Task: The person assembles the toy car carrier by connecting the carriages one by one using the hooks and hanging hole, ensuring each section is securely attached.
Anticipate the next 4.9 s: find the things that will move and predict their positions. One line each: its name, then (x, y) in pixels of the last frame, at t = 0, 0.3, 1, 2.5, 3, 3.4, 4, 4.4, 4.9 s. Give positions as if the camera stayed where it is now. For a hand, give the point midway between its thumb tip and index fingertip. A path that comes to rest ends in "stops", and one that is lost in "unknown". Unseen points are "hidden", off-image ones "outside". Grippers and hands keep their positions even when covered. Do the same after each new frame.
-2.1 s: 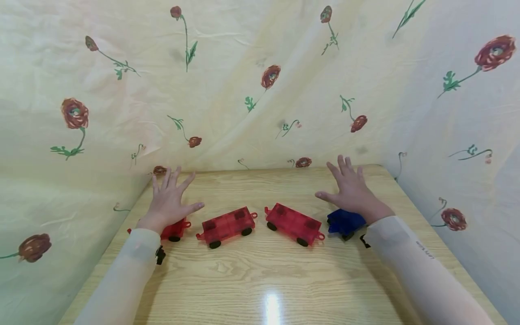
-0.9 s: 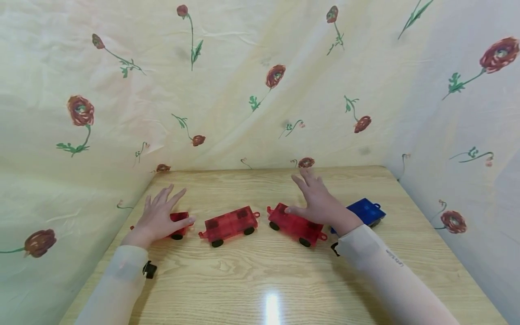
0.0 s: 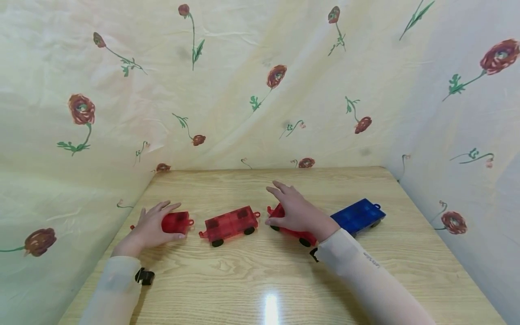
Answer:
right hand: (275, 205) (266, 208) (250, 218) (246, 226) stops

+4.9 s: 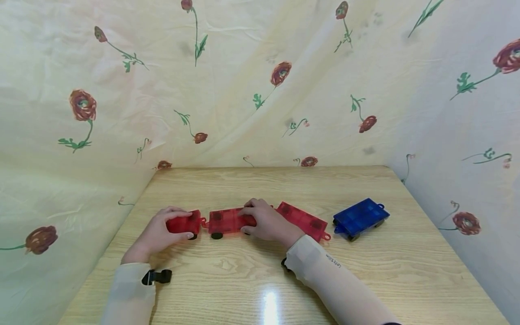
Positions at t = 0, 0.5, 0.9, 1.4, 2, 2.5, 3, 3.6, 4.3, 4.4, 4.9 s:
left hand: (201, 224) (200, 225) (200, 227) (198, 228) (197, 228) (199, 226) (212, 216) (239, 220) (254, 227) stops
right hand: (248, 223) (247, 224) (247, 224) (246, 225) (246, 225) (247, 224) (256, 219) (281, 219) (306, 228) (309, 229) (311, 232)

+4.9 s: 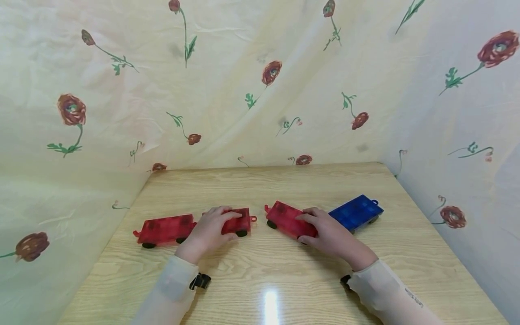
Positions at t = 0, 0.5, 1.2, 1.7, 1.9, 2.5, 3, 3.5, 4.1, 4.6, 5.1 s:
red toy carriage: (292, 221) (292, 222) (291, 223) (290, 224) (289, 224) (289, 226) (288, 228) stops

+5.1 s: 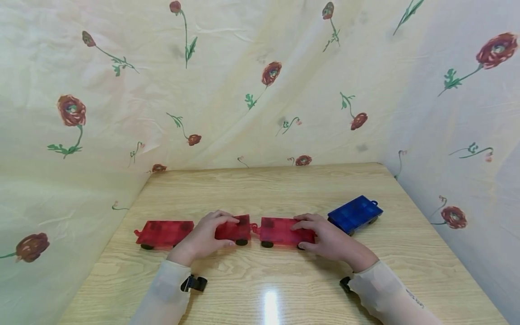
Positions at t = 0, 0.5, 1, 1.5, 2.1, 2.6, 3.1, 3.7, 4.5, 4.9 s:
left hand: (246, 233) (245, 234) (244, 234) (243, 236) (243, 236) (244, 236) (248, 227) (258, 216) (283, 218) (291, 225)
right hand: (303, 239) (303, 239) (303, 238) (303, 239) (302, 240) (303, 239) (307, 231) (335, 216) (364, 211) (362, 216)

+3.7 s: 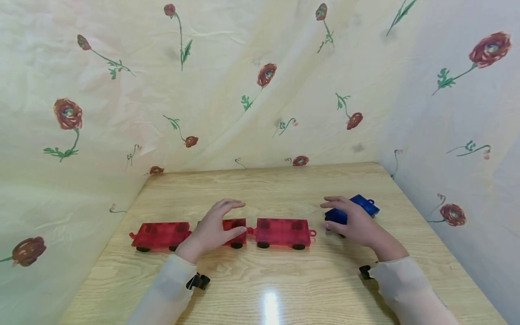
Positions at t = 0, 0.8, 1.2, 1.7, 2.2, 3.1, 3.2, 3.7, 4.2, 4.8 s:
blue toy carriage: (352, 213) (351, 214) (350, 215) (346, 216) (342, 218) stops
left hand: (255, 217) (279, 219) (288, 225) (293, 231) (289, 235) (288, 232) (288, 232) (292, 229) stops
right hand: (331, 215) (360, 210) (358, 215) (355, 218) (351, 219) (347, 224) stops

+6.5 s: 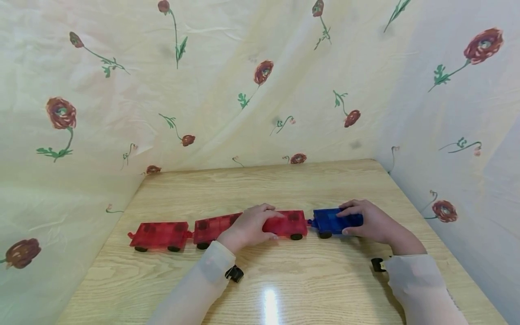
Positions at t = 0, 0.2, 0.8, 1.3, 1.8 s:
left hand: (289, 227) (284, 226) (259, 227) (246, 227) unknown

